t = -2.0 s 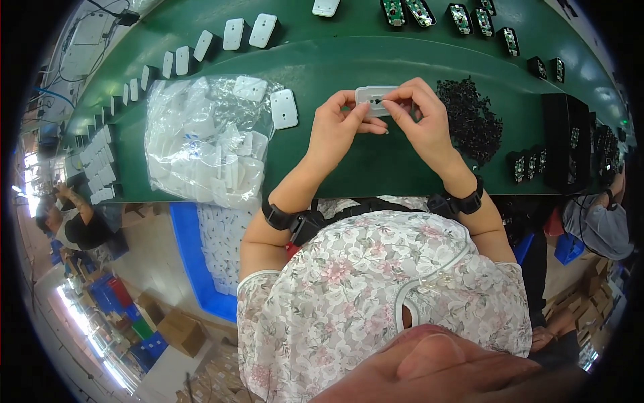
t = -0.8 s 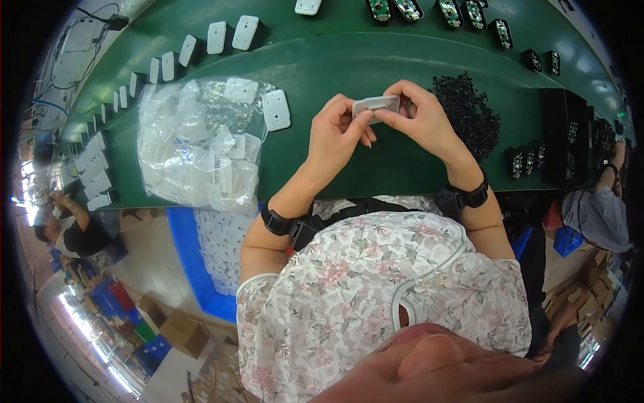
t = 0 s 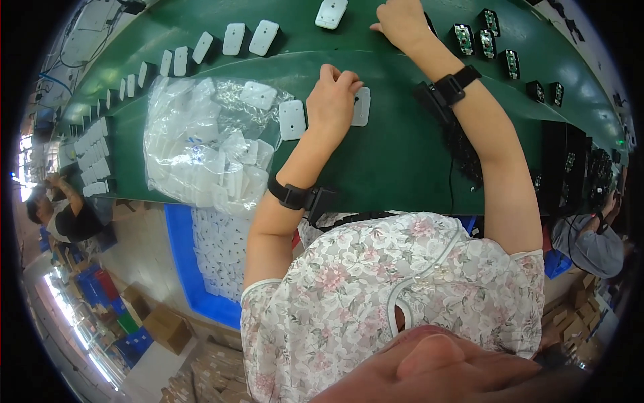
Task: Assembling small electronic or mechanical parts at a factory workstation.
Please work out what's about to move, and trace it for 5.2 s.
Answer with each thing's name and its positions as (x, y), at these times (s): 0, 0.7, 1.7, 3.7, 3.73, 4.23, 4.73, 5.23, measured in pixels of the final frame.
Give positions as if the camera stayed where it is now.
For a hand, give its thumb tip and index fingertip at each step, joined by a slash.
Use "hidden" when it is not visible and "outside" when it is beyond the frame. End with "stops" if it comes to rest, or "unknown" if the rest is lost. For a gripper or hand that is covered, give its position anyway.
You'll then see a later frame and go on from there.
white plastic cover: (359, 106) (366, 114) (373, 105) (337, 24) stops
white plastic cover: (292, 120) (292, 120) (292, 120) (359, 120) (362, 124) (398, 114) (388, 135) (371, 116)
black housing with circuit board: (401, 20) (389, 110) (370, 94) (364, 26) (364, 26) (364, 26) hidden hidden
small black plastic pin: hidden hidden hidden hidden hidden (400, 119) (385, 119) (369, 119)
left hand: (356, 87)/(352, 82) (342, 119)/(354, 93) (359, 105)/(355, 91) (344, 119)/(352, 108) (349, 120)/(357, 109) (390, 122)/(396, 114) (385, 122)/(385, 119) (359, 124)/(362, 115)
right hand: (381, 29)/(391, 14) (401, 115)/(399, 95) (382, 104)/(376, 76) (433, 112)/(426, 102) (430, 112)/(422, 101) (406, 122)/(404, 115) (399, 120)/(401, 115) (385, 120)/(389, 119)

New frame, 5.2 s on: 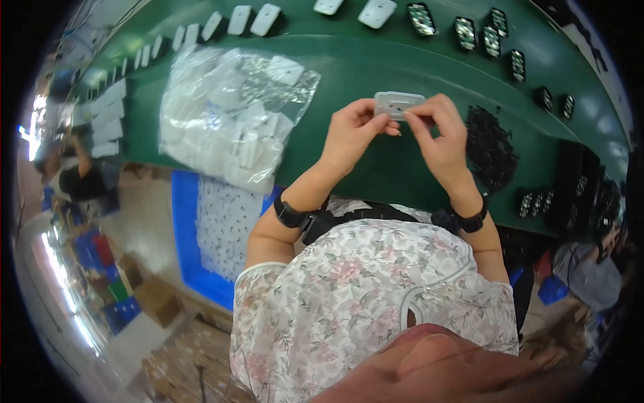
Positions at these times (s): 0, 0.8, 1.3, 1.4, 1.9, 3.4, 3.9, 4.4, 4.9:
white plastic cover: (399, 106) (405, 110) (402, 112) (399, 107) (370, 88) (401, 85) (395, 92) (276, 11) (275, 14)
black housing with circuit board: (421, 18) (421, 18) (421, 18) (421, 18) (409, 10) (415, 79) (392, 78) (285, 15) (283, 20)
small black plastic pin: (396, 109) (397, 113) (391, 115) (388, 110) (369, 87) hidden hidden hidden hidden
left hand: (385, 114)/(389, 105) (392, 116)/(393, 112) (380, 110)/(390, 110) (376, 106)/(387, 104) (365, 73)/(364, 68) (389, 95)/(391, 72) (379, 89)/(373, 77) (269, 14)/(272, 26) (262, 25)/(251, 39)
right hand: (411, 113)/(416, 112) (416, 111)/(427, 102) (396, 118)/(412, 114) (392, 114)/(409, 111) (402, 16)/outside (411, 87)/(406, 67) (402, 94)/(398, 65) (429, 100)/(426, 70) (487, 121)/(480, 101)

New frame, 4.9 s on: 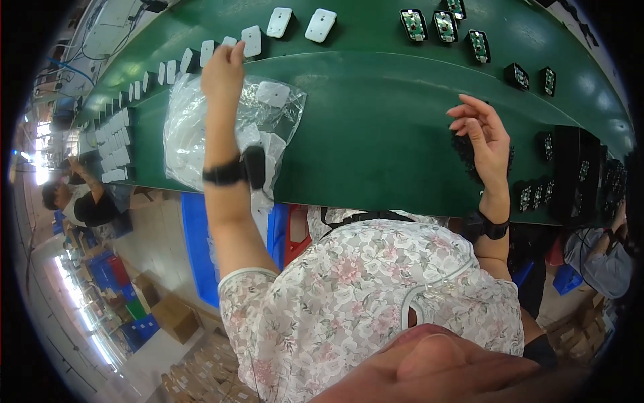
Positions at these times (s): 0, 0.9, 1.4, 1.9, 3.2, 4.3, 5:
white plastic cover: (273, 95) (272, 103) (384, 127) (389, 126) (402, 122) (387, 120) (388, 123)
small black plastic pin: hidden hidden hidden (470, 109) (400, 110) (385, 123) (382, 125)
left hand: (244, 50)/(237, 64) (280, 113)/(279, 98) (376, 133)/(379, 108) (379, 127)/(379, 98) (388, 114)/(390, 110) (380, 126)/(383, 121) (378, 127)/(382, 124)
right hand: (468, 117)/(461, 97) (467, 103)/(472, 96) (469, 108)/(471, 101) (473, 110)/(476, 106) (401, 113)/(408, 112) (396, 126)/(401, 124) (389, 130)/(399, 122)

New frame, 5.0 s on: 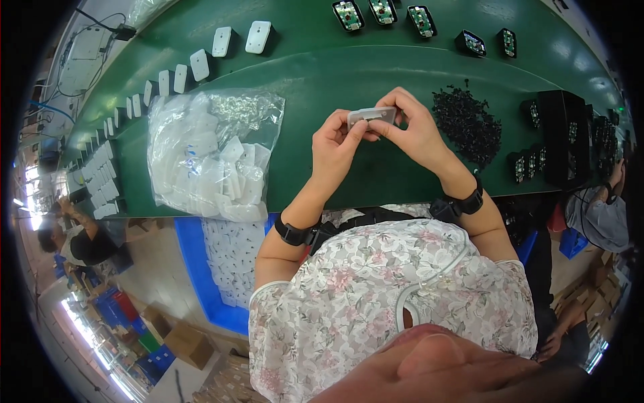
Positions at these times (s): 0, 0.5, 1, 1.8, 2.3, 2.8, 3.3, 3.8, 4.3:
white plastic cover: (372, 117) (319, 100) (318, 96) (330, 96) (339, 97) (311, 28) (280, 29) stops
black housing with circuit board: (347, 15) (347, 15) (374, 48) (330, 102) (339, 83) (323, 33) (288, 30) stops
small black plastic pin: (366, 120) (323, 101) (329, 98) hidden hidden hidden hidden hidden hidden
small black plastic pin: hidden hidden hidden hidden hidden hidden (467, 81) (433, 85) (394, 102)
left hand: (362, 122)/(366, 119) (312, 96)/(314, 92) (332, 117)/(319, 95) (320, 123)/(332, 98) (336, 98)/(329, 84) (290, 37)/(290, 42) (271, 30)/(261, 39) (242, 148)/(229, 147) (271, 135)/(272, 126)
right hand: (374, 123)/(383, 114) (346, 41)/(351, 23) (369, 51)/(370, 28) (352, 112)/(341, 95) (358, 96)/(349, 67) (441, 58)/(444, 51) (468, 80)/(474, 79) (436, 82)/(433, 75) (400, 100)/(396, 96)

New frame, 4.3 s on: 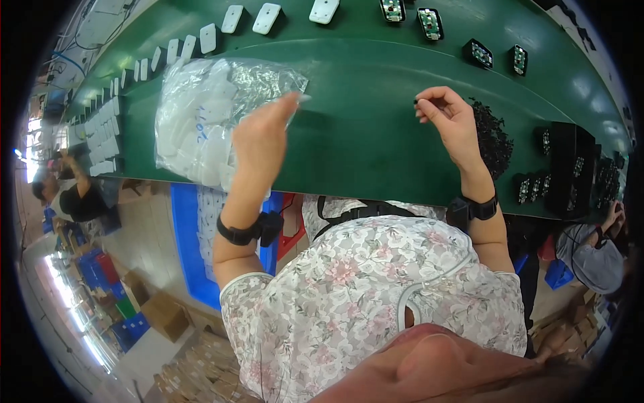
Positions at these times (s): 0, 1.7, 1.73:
white plastic cover: (300, 99) (394, 101) (394, 102)
small black plastic pin: (417, 102) (397, 107) (394, 106)
left hand: (289, 113)/(292, 103) (385, 111)/(386, 100) (384, 110)/(385, 99)
right hand: (423, 101)/(419, 96) (402, 111)/(411, 108) (403, 111)/(413, 107)

